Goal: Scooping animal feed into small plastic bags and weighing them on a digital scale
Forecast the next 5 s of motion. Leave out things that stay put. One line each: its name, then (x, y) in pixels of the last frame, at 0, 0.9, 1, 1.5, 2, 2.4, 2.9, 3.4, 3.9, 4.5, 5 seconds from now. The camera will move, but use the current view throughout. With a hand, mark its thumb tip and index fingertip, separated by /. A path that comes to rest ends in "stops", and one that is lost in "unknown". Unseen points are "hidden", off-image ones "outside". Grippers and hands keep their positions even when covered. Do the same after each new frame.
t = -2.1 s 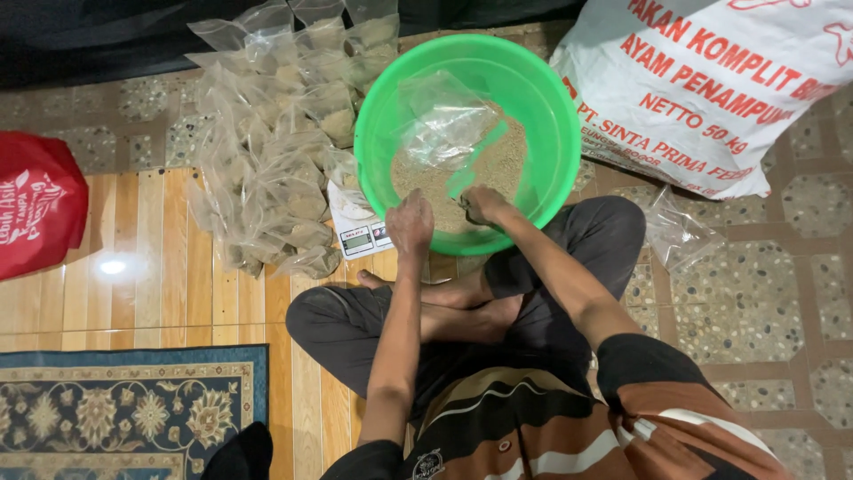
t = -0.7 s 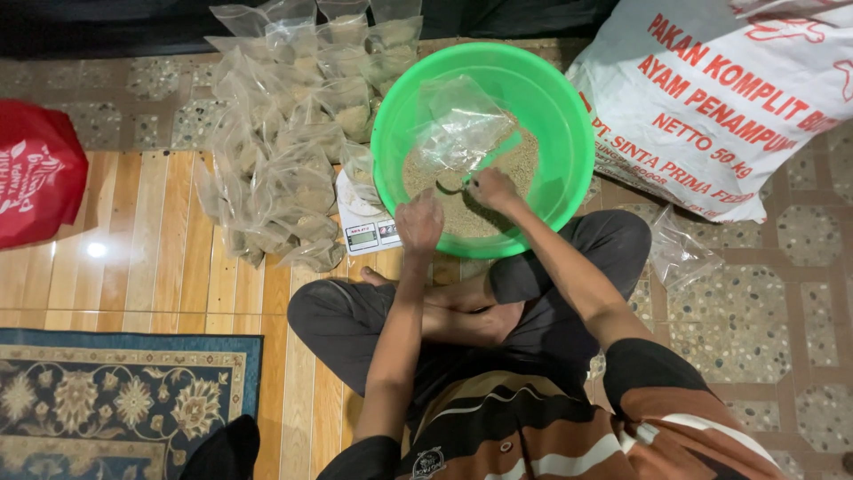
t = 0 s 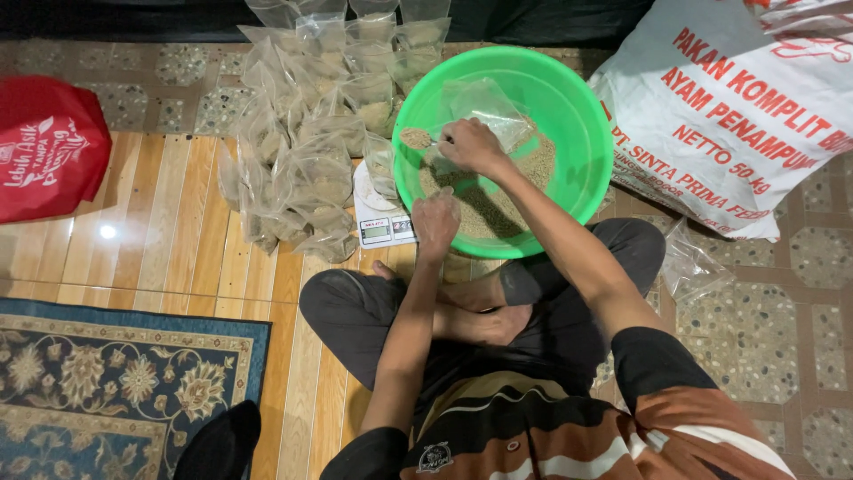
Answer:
metal spoon: (425, 140) (392, 139) (399, 137) (497, 181) (504, 191) (506, 199) (508, 208) stops
left hand: (452, 199)/(450, 192) (445, 204)/(444, 211) (444, 204)/(442, 213) (452, 195)/(447, 210) (455, 203)/(450, 212) (451, 202)/(453, 196) (395, 236)/(359, 221) (398, 236)/(364, 224) (401, 236)/(363, 224) (377, 247)/(370, 242) (410, 236)/(366, 233)
right hand: (444, 144)/(451, 153) (416, 150)/(414, 151) (422, 147)/(421, 149) (512, 193)/(519, 193) (518, 204)/(525, 204) (521, 212)/(526, 211) (525, 217)/(529, 219) stops

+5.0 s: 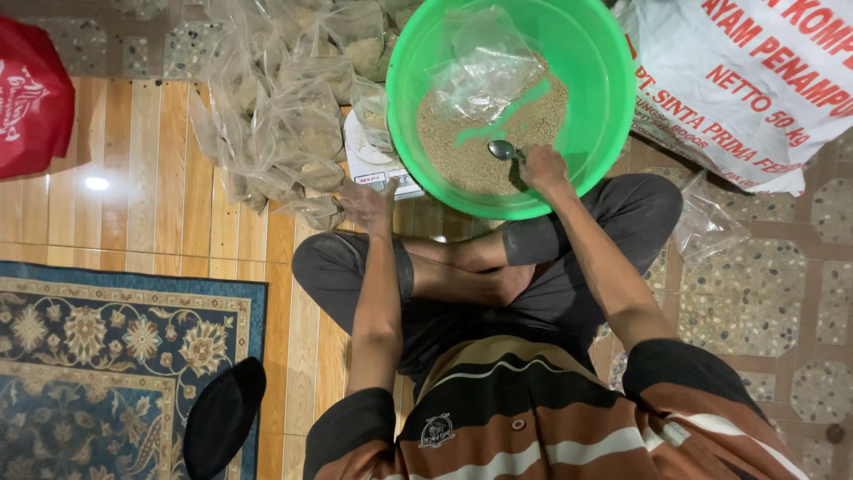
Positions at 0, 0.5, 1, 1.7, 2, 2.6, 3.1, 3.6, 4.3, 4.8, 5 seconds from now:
left hand: (396, 182)/(347, 181) (395, 184)/(348, 178) (368, 191)/(355, 189) (394, 182)/(346, 180) (393, 183)/(344, 181) (394, 181)/(345, 185) (395, 186)/(345, 185) (400, 186)/(343, 182) (369, 170)/(325, 183) (386, 189)/(347, 181) (384, 184)/(344, 183)

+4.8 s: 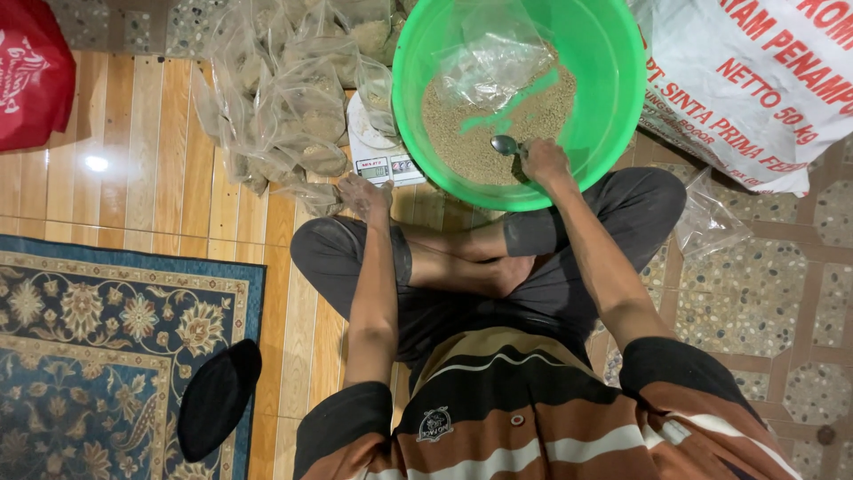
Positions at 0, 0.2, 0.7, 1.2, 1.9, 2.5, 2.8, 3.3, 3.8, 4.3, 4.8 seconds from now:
metal spoon: (510, 145) (510, 146) (510, 147) (510, 147) (510, 146) hidden hidden hidden hidden (488, 139) (470, 137)
left hand: (389, 181)/(350, 172) (387, 176)/(347, 174) (392, 175)/(349, 170) (390, 172)/(350, 171) (394, 168)/(350, 167) (408, 128)/(360, 111) (397, 126)/(359, 105) (392, 158)/(350, 141) (374, 173)/(358, 164) (380, 169)/(349, 160) (390, 168)/(354, 157)
right hand: (529, 158)/(530, 157) (529, 158)/(530, 157) (530, 157)/(532, 161) (530, 157)/(530, 161) (531, 156)/(532, 160) (530, 156)/(531, 157) (530, 156)/(532, 157) (530, 153)/(533, 154) (537, 146)/(540, 146) (496, 158)/(496, 152) (487, 140)/(491, 147)

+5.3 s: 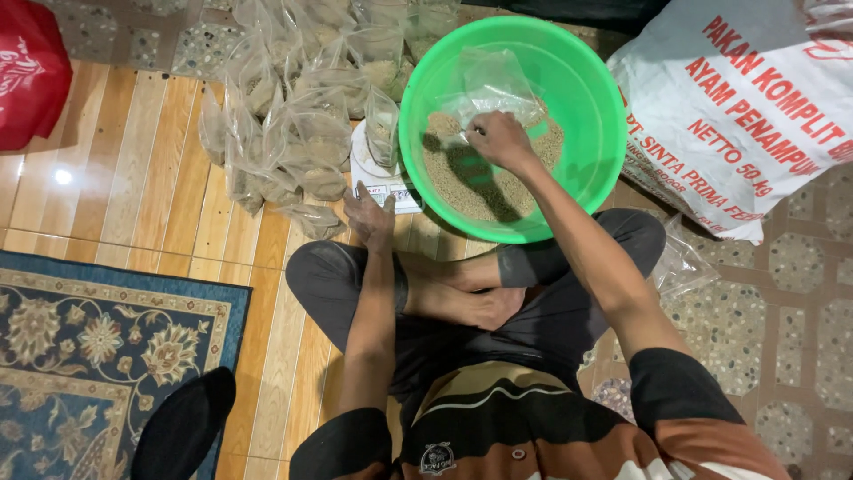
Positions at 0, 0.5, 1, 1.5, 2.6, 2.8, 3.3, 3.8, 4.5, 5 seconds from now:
metal spoon: (452, 127) (408, 110) (399, 109) (399, 108) (513, 175) (514, 169) (514, 177) (500, 195) (487, 193) (487, 187)
left hand: (392, 198)/(358, 184) (393, 199)/(359, 184) (394, 201)/(360, 184) (394, 201)/(361, 183) (383, 199)/(369, 187) (384, 197)/(380, 192) (439, 252)/(424, 252) (426, 256)/(415, 244) (416, 235)/(406, 230) (408, 235)/(404, 235)
right hand: (470, 136)/(474, 142) (427, 120)/(431, 126) (417, 115)/(419, 121) (421, 123)/(420, 128) (525, 192)/(526, 188) (526, 184)/(528, 186) (526, 188)/(530, 196) (522, 206)/(523, 209) (509, 208)/(509, 209) (496, 195)/(512, 199)

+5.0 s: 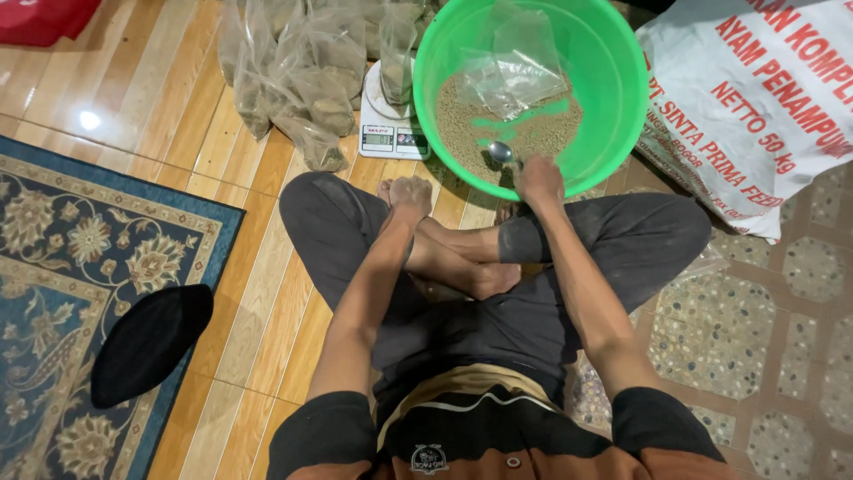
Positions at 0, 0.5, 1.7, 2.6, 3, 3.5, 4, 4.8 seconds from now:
metal spoon: (505, 155) (505, 152) (499, 131) (501, 127) (466, 77) (386, 32) outside outside
small clear bag of feed: (396, 61) (396, 61) (396, 61) (396, 61) (396, 61) (392, 51) (378, 16) outside
left hand: (417, 200)/(413, 200) (438, 200)/(424, 201) (421, 188)/(416, 188) (401, 118)/(376, 128) (386, 130)/(376, 129) (378, 121)/(375, 127) (387, 131)/(385, 133) (394, 128)/(388, 133)
right hand: (513, 163)/(528, 171) (508, 159)/(526, 168) (510, 142)/(515, 150) (508, 140)/(514, 147) (465, 95)/(476, 87) (399, 54)/(402, 43) outside outside

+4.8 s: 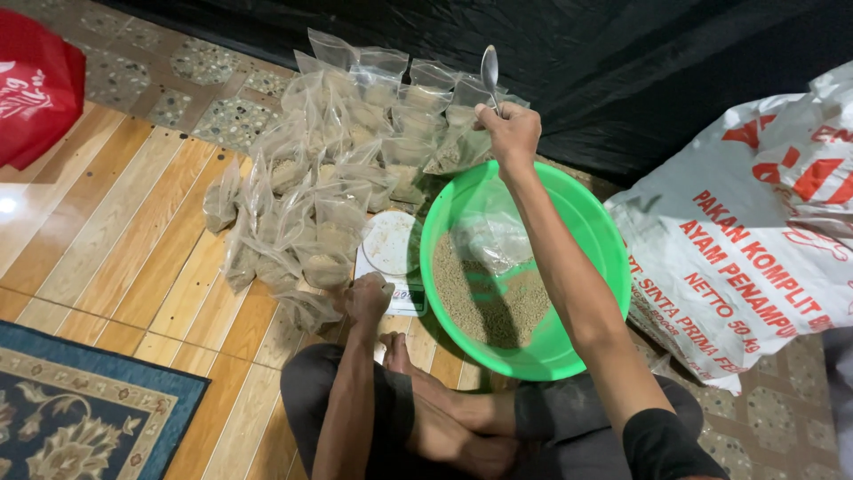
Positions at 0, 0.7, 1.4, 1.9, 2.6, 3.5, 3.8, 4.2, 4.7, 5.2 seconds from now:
metal spoon: (490, 76) (465, 119) (449, 146) (445, 140) (542, 285) (553, 297) (539, 299) (500, 281) (474, 275) (479, 266)
small clear bag of feed: (460, 149) (460, 158) (448, 172) (443, 170) (462, 157) stops
left hand: (384, 282)/(376, 285) (395, 281)/(377, 278) (390, 284)/(387, 287) (393, 275)/(385, 275) (410, 295)/(405, 295) (450, 379)/(425, 375) (425, 359)/(410, 366) (407, 316)/(404, 315) (399, 304)/(403, 296) (404, 298)/(409, 291)
right hand: (477, 109)/(480, 123) (474, 140)/(482, 145) (458, 160)/(462, 159) (454, 159)/(458, 154) (550, 305)/(548, 308) (558, 315)/(552, 320) (547, 316)/(546, 328) (509, 298)/(511, 296) (495, 287)/(495, 291) (495, 277)/(498, 284)

